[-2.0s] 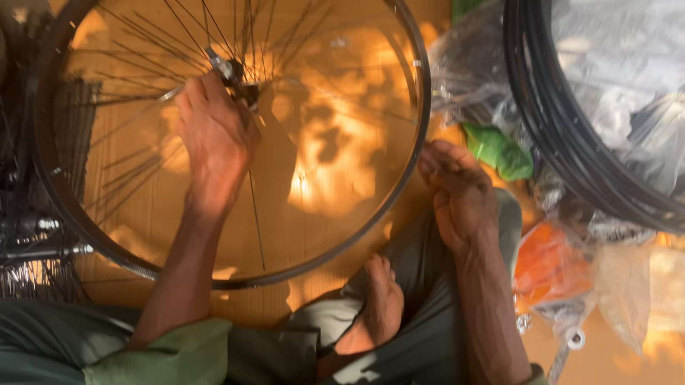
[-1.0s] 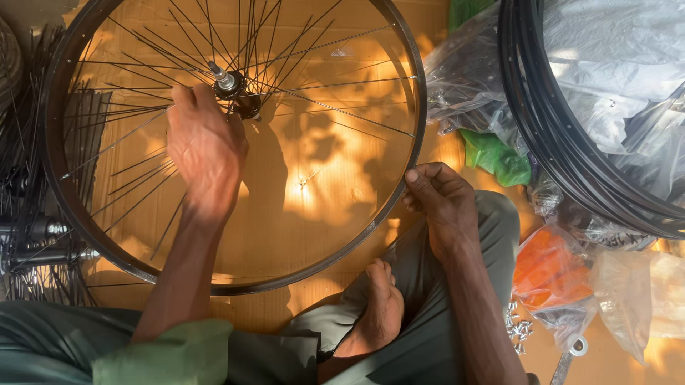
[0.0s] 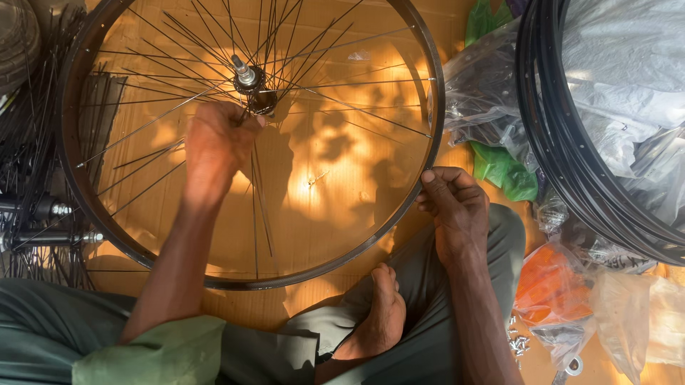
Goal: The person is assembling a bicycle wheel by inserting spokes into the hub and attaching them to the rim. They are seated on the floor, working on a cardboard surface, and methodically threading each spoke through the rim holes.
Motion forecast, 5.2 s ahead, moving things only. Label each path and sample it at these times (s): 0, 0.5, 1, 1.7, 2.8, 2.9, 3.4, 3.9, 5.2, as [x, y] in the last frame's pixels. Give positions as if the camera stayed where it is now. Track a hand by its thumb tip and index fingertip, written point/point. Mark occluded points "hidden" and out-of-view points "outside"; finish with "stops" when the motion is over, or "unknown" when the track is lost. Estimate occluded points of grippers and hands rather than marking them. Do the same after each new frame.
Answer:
black bicycle wheel with hub and spokes: [252, 109] [250, 111] [248, 114] [242, 117] [240, 122] [239, 119] [246, 115] [259, 115] [271, 121]
thin black spoke: [262, 198] [289, 186] [328, 182] [334, 149] [334, 148] [335, 147] [337, 149] [338, 136] [351, 137]
left hand: [255, 118]/[250, 126] [243, 115]/[236, 117] [290, 123]/[285, 119] [376, 166]/[365, 153] [394, 174]/[397, 162] [393, 176]/[397, 166] [398, 172]/[393, 170] [415, 155]/[399, 159] [224, 86]/[214, 71]
right hand: [430, 175]/[427, 176] [431, 174]/[427, 176] [430, 175]/[428, 174] [433, 179]/[429, 174] [419, 201]/[425, 197] [416, 198]/[427, 195] [418, 191]/[425, 184] [426, 173]/[417, 149] [428, 187]/[416, 162]

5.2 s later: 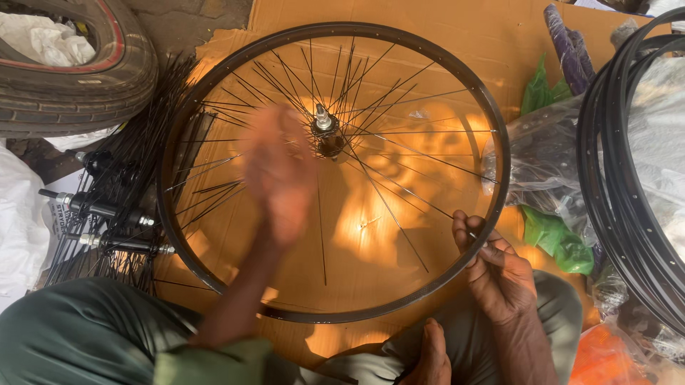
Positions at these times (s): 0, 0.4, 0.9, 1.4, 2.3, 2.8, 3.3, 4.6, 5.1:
black bicycle wheel with hub and spokes: [333, 169] [331, 162] [334, 167] [330, 172] [318, 165] stops
thin black spoke: [407, 190] [409, 186] [412, 191] [410, 190] [389, 183] [401, 185] [401, 191] stops
left hand: [301, 140]/[294, 128] [159, 154]/[140, 136] [165, 176]/[153, 169] [164, 172]/[161, 159] [441, 211]/[439, 202] [457, 214]/[453, 217] [465, 226]/[463, 230] [475, 220]/[457, 233] [478, 222]/[456, 234]
right hand: [482, 248]/[471, 222] [482, 245]/[474, 220] [486, 237]/[477, 218] [489, 238]/[479, 220] [479, 247]/[471, 225] [478, 244]/[485, 227] [479, 245]/[478, 236] stops

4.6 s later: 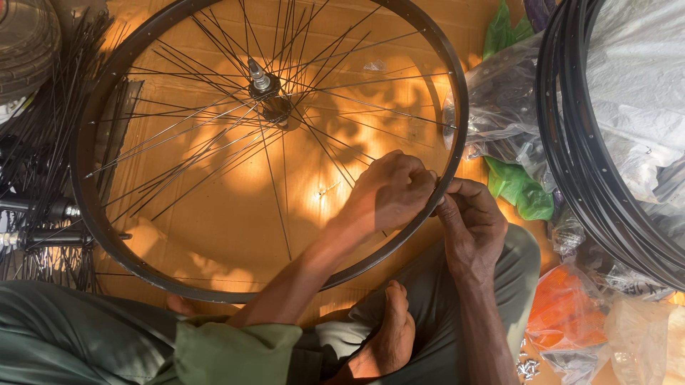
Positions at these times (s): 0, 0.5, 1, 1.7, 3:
black bicycle wheel with hub and spokes: [269, 130] [269, 134] [275, 141] [274, 129] [263, 144]
thin black spoke: [358, 151] [361, 155] [364, 160] [373, 151] [373, 137]
thin black spoke: [337, 165] [337, 165] [337, 165] [351, 170] [345, 157]
left hand: [434, 176]/[417, 192] [438, 180]/[418, 193] [439, 177]/[425, 195] [385, 192]/[371, 187] [415, 183]/[412, 191]
right hand: [438, 198]/[443, 185] [439, 195]/[442, 189] [443, 203]/[448, 192] [444, 187]/[445, 180] [571, 328]/[560, 314]

